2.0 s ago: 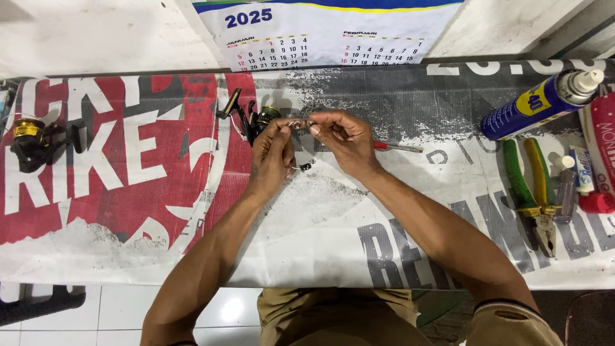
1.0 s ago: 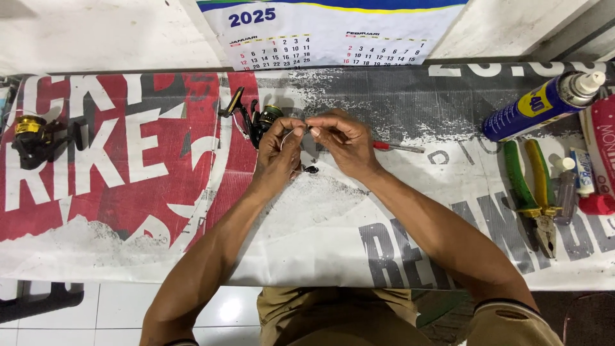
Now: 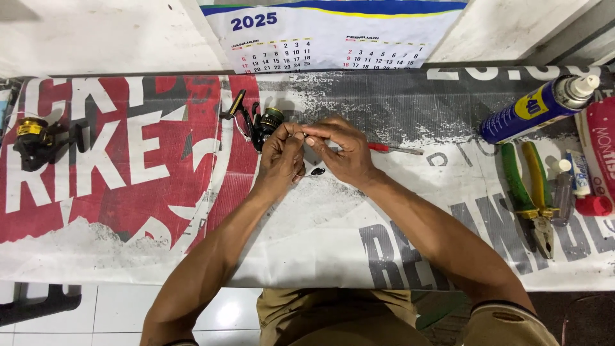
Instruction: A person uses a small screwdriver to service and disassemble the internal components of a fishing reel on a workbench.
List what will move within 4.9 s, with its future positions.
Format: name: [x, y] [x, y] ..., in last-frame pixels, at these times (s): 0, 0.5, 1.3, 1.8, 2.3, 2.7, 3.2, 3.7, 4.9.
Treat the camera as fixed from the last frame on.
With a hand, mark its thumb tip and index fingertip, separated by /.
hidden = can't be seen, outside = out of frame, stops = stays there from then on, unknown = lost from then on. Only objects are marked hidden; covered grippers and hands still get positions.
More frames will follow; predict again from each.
small red-handled screwdriver: [380, 147] [380, 147] [380, 147] [380, 147] [380, 147] [380, 147] [380, 147] hidden [342, 149]
bail wire with black end: [308, 173] [304, 168] [299, 182] [286, 197] stops
small metal line roller: [302, 133] [288, 130] hidden hidden [309, 141] [306, 138] [284, 123] [286, 126] [296, 134]
left hand: [299, 134]/[305, 134] [276, 125]/[292, 129] [294, 136]/[287, 141] [280, 167]/[286, 158] [309, 144]/[307, 124] [285, 133]/[299, 130] [279, 127]/[286, 116] [282, 131]/[287, 120] [296, 137]/[295, 121]
right hand: [310, 137]/[304, 126] [317, 135]/[316, 127] [303, 161]/[299, 152] [291, 186]/[286, 178] [316, 135]/[311, 128] [317, 138]/[307, 130] [342, 151]/[344, 139] [353, 141]/[357, 146] [324, 143]/[307, 131]

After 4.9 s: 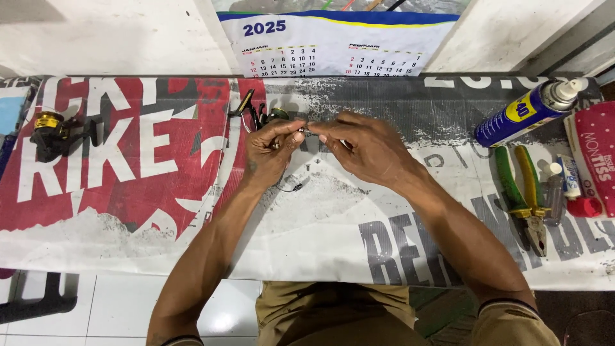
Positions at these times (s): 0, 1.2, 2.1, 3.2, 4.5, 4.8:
small red-handled screwdriver: [344, 142] [347, 142] [349, 145] [344, 144] [358, 148] [363, 151]
small metal line roller: [301, 131] [302, 129] [305, 134] [304, 132] [308, 134] [313, 136]
left hand: [300, 133]/[300, 118] [303, 133]/[298, 119] [300, 133]/[297, 121] [299, 136]/[301, 123] [307, 136]/[304, 126] [311, 134]/[314, 131]
right hand: [327, 136]/[311, 125] [330, 136]/[309, 124] [327, 137]/[310, 125] [329, 137]/[308, 125] [343, 141]/[335, 142] [346, 148]/[345, 149]

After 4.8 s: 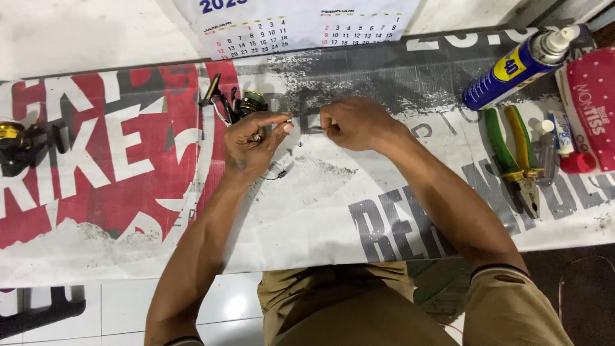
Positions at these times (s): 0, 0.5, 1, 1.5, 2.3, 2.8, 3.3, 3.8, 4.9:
small red-handled screwdriver: [344, 133] [353, 158] stops
left hand: [287, 119]/[290, 116] [291, 130]/[287, 112] [292, 132]/[282, 106] [289, 128]/[278, 109] [282, 120]/[275, 107] [275, 115]/[270, 104] [280, 121]/[274, 112] stops
right hand: [330, 130]/[329, 130] [331, 137]/[324, 128] [298, 123]/[296, 109] [292, 121]/[293, 109] [293, 117]/[293, 105] [295, 116]/[290, 103] stops

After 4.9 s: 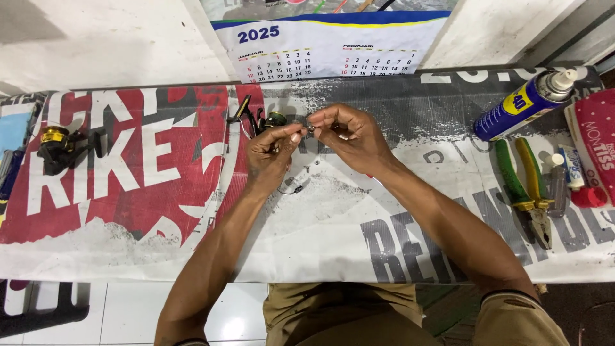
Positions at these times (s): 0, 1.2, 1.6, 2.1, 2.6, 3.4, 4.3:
small metal line roller: [310, 130] [307, 132] [306, 134] [304, 135] [305, 136] [305, 137] [297, 132]
left hand: [297, 136]/[297, 127] [300, 134]/[298, 127] [293, 131]/[298, 127] [295, 133]/[301, 129] [302, 140]/[298, 134] [285, 156]/[298, 130] [298, 135]/[299, 132]

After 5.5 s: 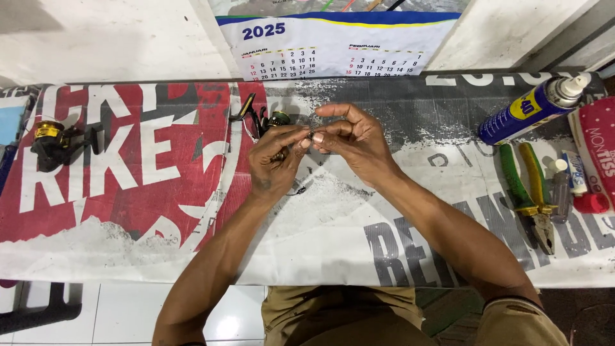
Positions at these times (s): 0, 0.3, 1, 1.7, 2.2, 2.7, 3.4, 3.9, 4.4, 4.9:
right hand: [316, 137]/[319, 111] [315, 139]/[320, 114] [314, 135]/[314, 127] [316, 137]/[312, 128] [317, 136]/[313, 130] stops

